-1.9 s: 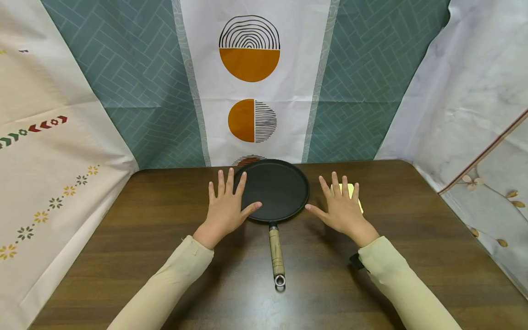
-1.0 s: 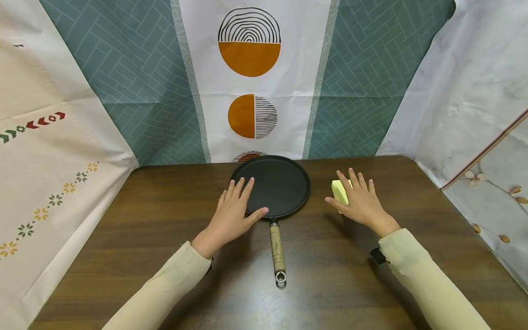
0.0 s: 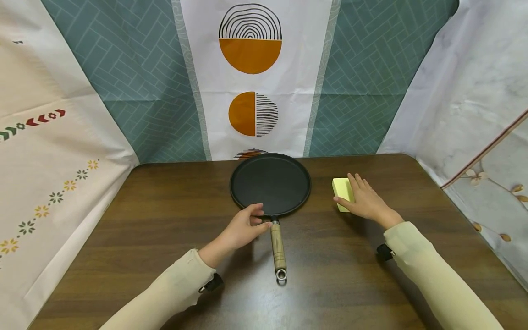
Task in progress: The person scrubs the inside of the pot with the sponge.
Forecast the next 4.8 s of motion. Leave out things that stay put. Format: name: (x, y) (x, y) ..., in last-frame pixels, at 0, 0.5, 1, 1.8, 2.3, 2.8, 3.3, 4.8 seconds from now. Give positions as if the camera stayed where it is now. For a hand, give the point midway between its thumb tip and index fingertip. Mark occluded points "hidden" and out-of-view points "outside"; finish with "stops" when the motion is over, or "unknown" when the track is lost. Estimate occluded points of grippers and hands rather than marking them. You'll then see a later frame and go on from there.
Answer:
yellow sponge: (345, 194) (345, 194) (346, 193) (345, 193) (342, 189) (326, 181) (310, 178) (276, 189)
left hand: (265, 215) (269, 228) (273, 234) (273, 239) stops
right hand: (341, 187) (340, 190) (338, 193) (339, 194) (338, 188) (323, 181) (307, 178) (274, 192)

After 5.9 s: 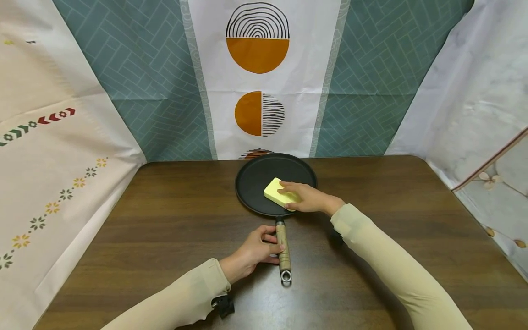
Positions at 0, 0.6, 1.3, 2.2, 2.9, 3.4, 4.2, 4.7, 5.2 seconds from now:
yellow sponge: (280, 193) (277, 195) (268, 197) (257, 197) (253, 193) (252, 189) (252, 182) (252, 179) (254, 175)
right hand: (279, 199) (276, 202) (266, 204) (255, 203) (251, 199) (248, 194) (247, 185) (248, 181) (250, 178)

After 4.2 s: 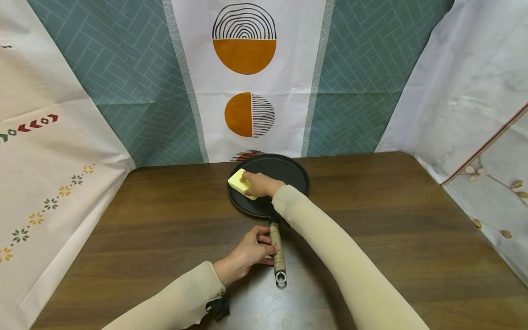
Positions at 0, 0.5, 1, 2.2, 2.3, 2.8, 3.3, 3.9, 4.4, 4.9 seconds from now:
yellow sponge: (243, 183) (244, 180) (246, 177) (263, 168) (264, 169) (270, 168) (273, 169) (278, 169) (281, 170) (284, 171)
right hand: (239, 187) (240, 183) (242, 179) (258, 170) (259, 169) (265, 169) (268, 169) (275, 170) (278, 171) (281, 172)

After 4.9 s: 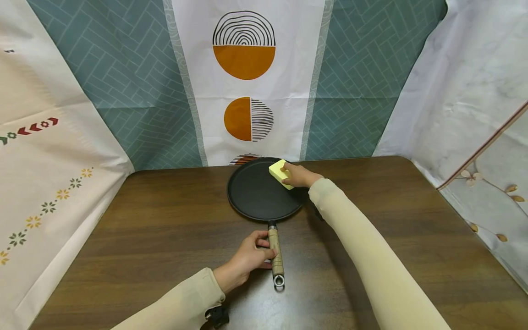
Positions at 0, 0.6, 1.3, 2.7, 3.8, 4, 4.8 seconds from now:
yellow sponge: (283, 174) (285, 176) (284, 180) (284, 187) (280, 194) (279, 195) (276, 197)
right hand: (279, 175) (281, 177) (282, 180) (281, 188) (277, 197) (276, 199) (273, 200)

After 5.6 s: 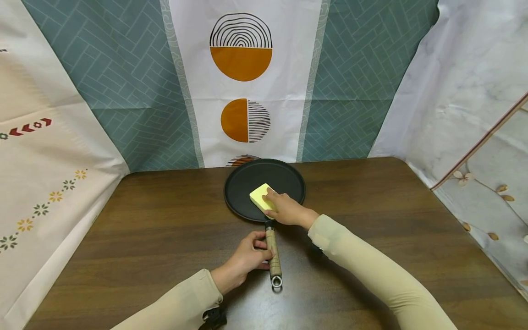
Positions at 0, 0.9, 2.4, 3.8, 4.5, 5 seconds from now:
yellow sponge: (265, 200) (256, 201) (244, 199) (246, 188) (249, 183) (253, 181)
right hand: (261, 204) (252, 206) (240, 204) (240, 191) (244, 184) (248, 182)

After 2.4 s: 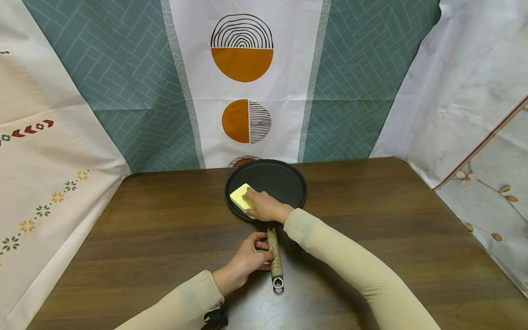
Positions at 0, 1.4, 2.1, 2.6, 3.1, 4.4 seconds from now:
yellow sponge: (245, 200) (247, 189) (250, 184) (254, 182) (258, 181) (270, 182)
right hand: (241, 204) (241, 192) (245, 185) (249, 182) (253, 181) (265, 184)

